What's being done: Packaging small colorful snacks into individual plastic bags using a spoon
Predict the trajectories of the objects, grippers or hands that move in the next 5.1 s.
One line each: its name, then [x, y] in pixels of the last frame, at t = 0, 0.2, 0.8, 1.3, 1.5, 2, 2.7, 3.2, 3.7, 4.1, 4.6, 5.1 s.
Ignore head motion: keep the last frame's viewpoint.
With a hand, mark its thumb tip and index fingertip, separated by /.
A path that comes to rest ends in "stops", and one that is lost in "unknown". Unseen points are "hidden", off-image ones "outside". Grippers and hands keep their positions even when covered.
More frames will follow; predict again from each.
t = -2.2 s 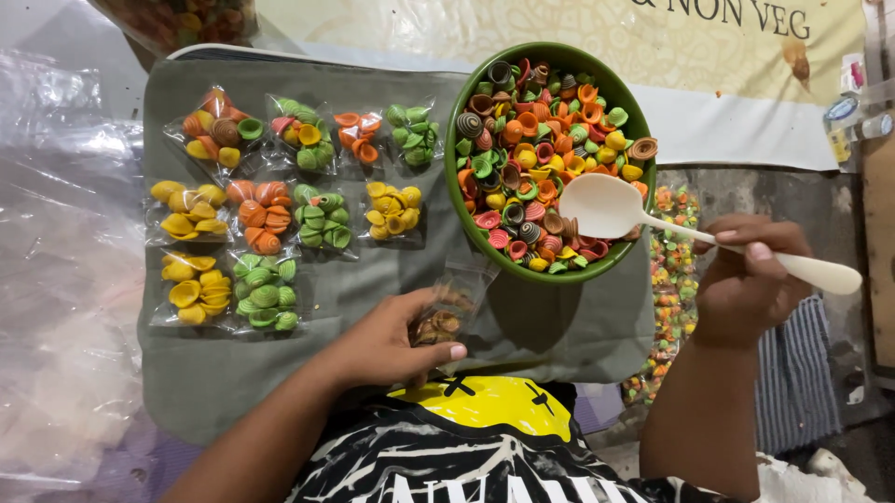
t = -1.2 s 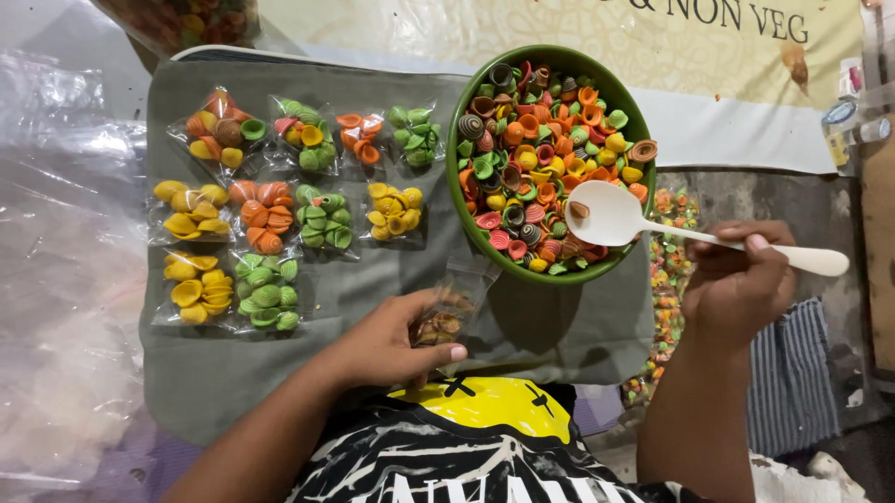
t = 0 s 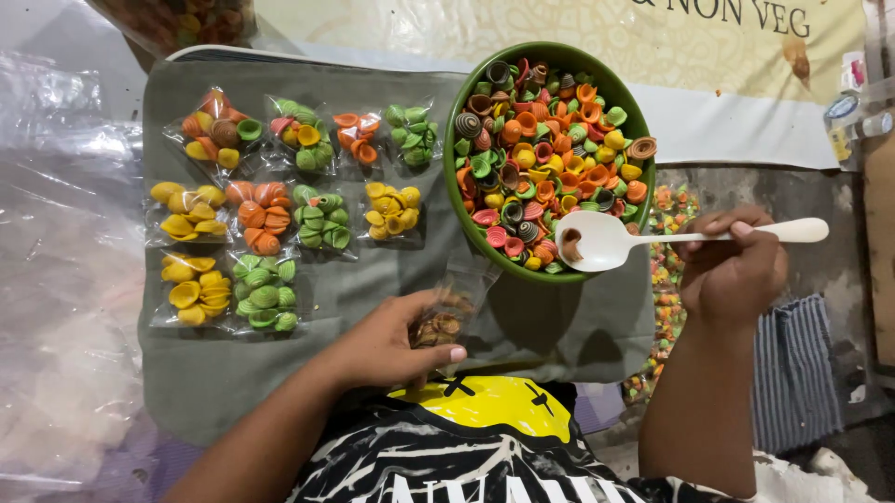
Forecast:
white plastic spoon: [671, 238] [684, 240] [609, 273] [603, 303] [600, 311] [581, 313] [762, 197] [743, 183] [724, 188] [729, 207] [678, 210] [696, 215]
small clear bag of brown snacks: [446, 316] [447, 318] [443, 340] [445, 328] [448, 328] [449, 324] [455, 322] stops
brown shell-shaped snack piece: [571, 245] [586, 234] [487, 277] [482, 291] [485, 294] hidden hidden hidden hidden hidden hidden hidden
tan spiral snack piece: [642, 148] [642, 148] [642, 148] [642, 148] [642, 148] [642, 148] [642, 148] [642, 148] [641, 164] [631, 169] [581, 183] [594, 188]
left hand: [463, 353]/[471, 312] [464, 358]/[472, 322] [460, 383]/[481, 327] [463, 370]/[475, 320] [462, 361]/[476, 311] [455, 347]/[470, 292] [447, 319]/[473, 279] [459, 352]/[481, 291] [461, 356]/[482, 293] stops
right hand: [739, 231]/[720, 238] [757, 234]/[734, 241] [685, 277]/[658, 274] [667, 335]/[639, 319] [660, 332]/[634, 325] [641, 343]/[611, 326] [809, 240]/[797, 220] [785, 222]/[770, 205] [772, 224]/[753, 211] [781, 237]/[761, 226] [737, 227]/[722, 223] [766, 230]/[745, 229]

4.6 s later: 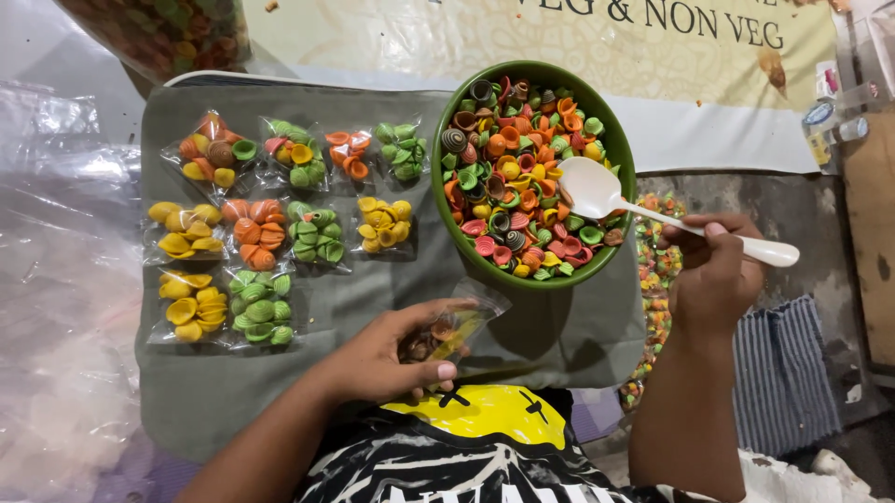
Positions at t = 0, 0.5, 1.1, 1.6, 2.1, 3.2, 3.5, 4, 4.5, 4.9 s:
white plastic spoon: [657, 217] [674, 220] [586, 280] [582, 308] [587, 313] [657, 251] [658, 208] [674, 180] [713, 253] [732, 252]
tan spiral snack piece: [565, 193] [577, 198] [472, 295] [458, 297] hidden [454, 314] [449, 313] [447, 313] stops
left hand: [452, 370]/[475, 306] [452, 367]/[473, 304] [440, 373]/[460, 300] [445, 375]/[464, 300] [444, 374]/[463, 303] [441, 332]/[467, 301] [424, 310]/[463, 285] [451, 348]/[462, 305] [450, 343]/[453, 314] [452, 349]/[449, 329]
right hand: [714, 230]/[699, 228] [740, 233]/[721, 232] [656, 281]/[636, 279] [647, 343]/[621, 325] [654, 350]/[625, 331] [716, 287]/[699, 273] [714, 250]/[695, 233] [713, 220]/[698, 198] [775, 283]/[753, 273] [791, 277]/[758, 270]

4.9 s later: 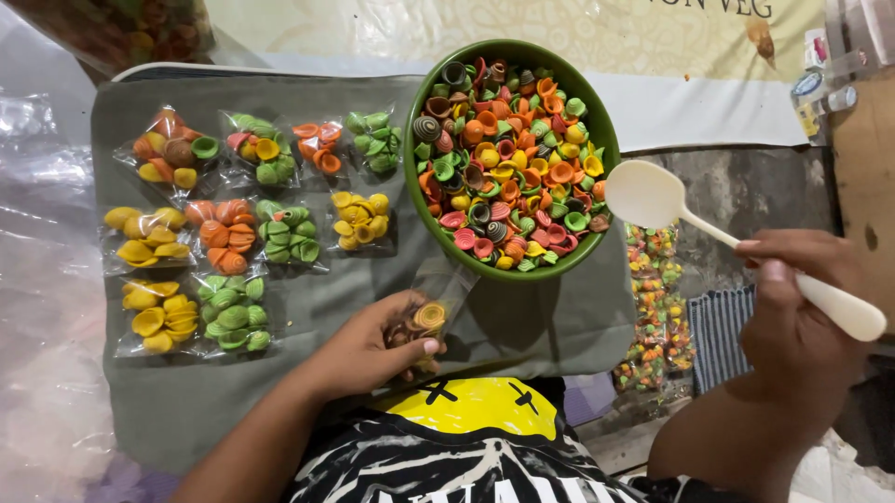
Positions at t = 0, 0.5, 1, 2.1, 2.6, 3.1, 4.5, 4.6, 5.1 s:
white plastic spoon: [722, 236] [695, 229] [688, 224] [689, 222] [683, 220] [640, 249] [628, 238] [619, 237] [645, 229]
brown shell-shaped snack piece: [598, 224] [588, 229] [587, 224] [570, 197] [576, 200] [522, 239] hidden hidden hidden
left hand: [439, 345]/[436, 325] [439, 349]/[436, 327] [442, 348]/[438, 327] [441, 352]/[437, 323] [441, 355]/[439, 327] [441, 366]/[447, 332] [439, 357]/[442, 322] [438, 356]/[442, 322] [432, 350]/[439, 307]
right hand: [783, 261]/[749, 254] [756, 238]/[729, 232] [759, 220]/[746, 226] [754, 223]/[741, 227] [750, 220]/[732, 225] [718, 247]/[695, 252] [680, 276]/[672, 260] [670, 276]/[660, 261] [709, 276]/[693, 255]

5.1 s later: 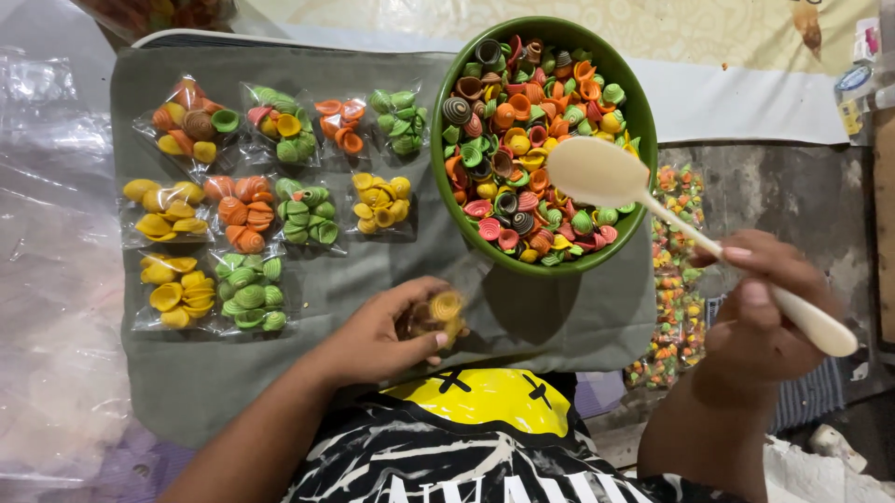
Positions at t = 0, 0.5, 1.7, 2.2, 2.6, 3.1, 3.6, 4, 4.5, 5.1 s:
white plastic spoon: [682, 228] [697, 262] [619, 184] [628, 181] [576, 224] [580, 206] [582, 176] [590, 169] [601, 237] [685, 188]
tan spiral snack piece: [446, 305] [450, 322] [444, 315] [442, 317] [443, 318] [442, 318] [444, 320] [443, 319] [442, 317] hidden
dark brown snack piece: hidden hidden [500, 166] [490, 179] [480, 190] [467, 206] [463, 189] [476, 183] [468, 258] hidden
left hand: [447, 340]/[456, 296] [454, 349]/[471, 316] [452, 340]/[453, 314] [446, 343]/[456, 302] [447, 345]/[458, 306] [447, 345]/[457, 305] [450, 347]/[460, 308] [450, 346]/[458, 309] [447, 345]/[461, 304] [447, 349]/[466, 310]
right hand: [750, 282]/[733, 257] [765, 310]/[749, 288] [685, 210]/[660, 199] [702, 194]/[683, 190] [636, 262]/[615, 255] [645, 226]/[617, 210] [661, 180]/[632, 179] [669, 165]/[649, 164] [686, 247]/[662, 236] [757, 234]/[732, 221]

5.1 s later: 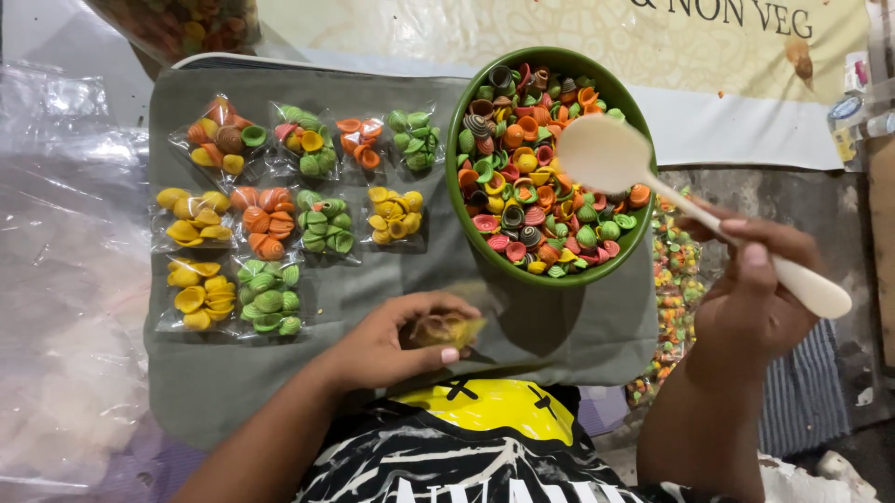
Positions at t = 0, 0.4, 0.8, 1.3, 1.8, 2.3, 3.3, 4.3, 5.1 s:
white plastic spoon: [682, 204] [630, 162] [584, 117] [596, 113] [603, 119] [599, 123] [593, 128] [601, 206] [575, 273]
small clear bag of brown snacks: [447, 324] [445, 312] [445, 313] [443, 313] [445, 315] [445, 316] [443, 317] [433, 309] [432, 307]
left hand: [456, 355]/[474, 318] [452, 344]/[464, 306] [454, 347]/[466, 307] [454, 347]/[466, 308] [454, 348]/[465, 312] [455, 349]/[465, 312] [456, 352]/[467, 314] [454, 334]/[458, 288] [451, 332]/[453, 282]
right hand: [751, 247]/[728, 235] [691, 200]/[673, 183] [642, 166]/[614, 157] [655, 151]/[628, 151] [665, 150]/[642, 142] [662, 152]/[634, 151] [662, 128]/[646, 129] [677, 197]/[661, 198] [653, 292]/[623, 284]

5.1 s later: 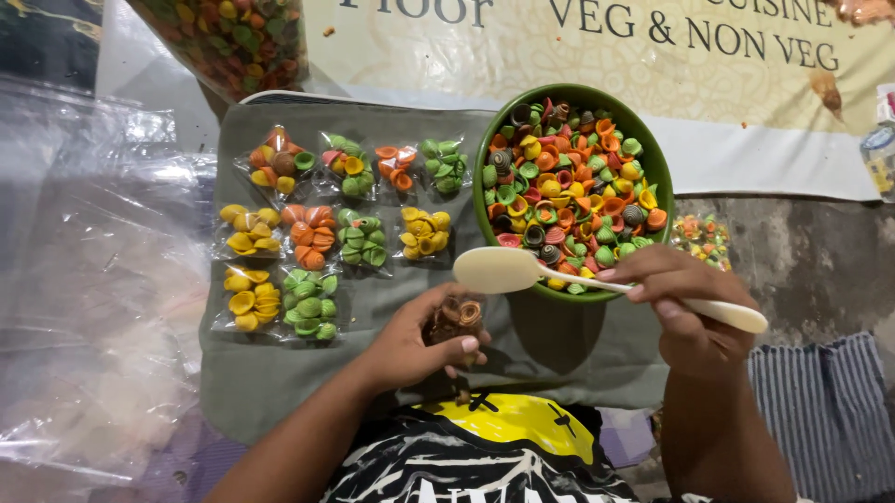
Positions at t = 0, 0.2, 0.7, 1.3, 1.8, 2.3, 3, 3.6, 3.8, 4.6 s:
white plastic spoon: [587, 282] [606, 276] [637, 214] [621, 216] stops
small clear bag of brown snacks: [456, 319] [454, 315] [438, 294] [412, 283] [417, 277] [417, 278] [434, 299] [437, 311] [440, 309] [450, 305]
left hand: [473, 342]/[476, 296] [473, 331]/[475, 294] [455, 299]/[456, 267] [421, 280]/[426, 253] [406, 262]/[422, 235] [401, 261]/[420, 237] [454, 309]/[455, 266] [463, 316]/[466, 275] [457, 318]/[462, 279] [460, 325]/[461, 266]
right hand: [662, 303]/[634, 297] [681, 300]/[654, 287] [703, 246]/[694, 221] [664, 281]/[650, 266] [440, 414]/[419, 394] [435, 400]/[416, 394] [459, 278]/[430, 266] [467, 298]/[430, 289] [459, 286]/[446, 281] [473, 293]/[474, 287]

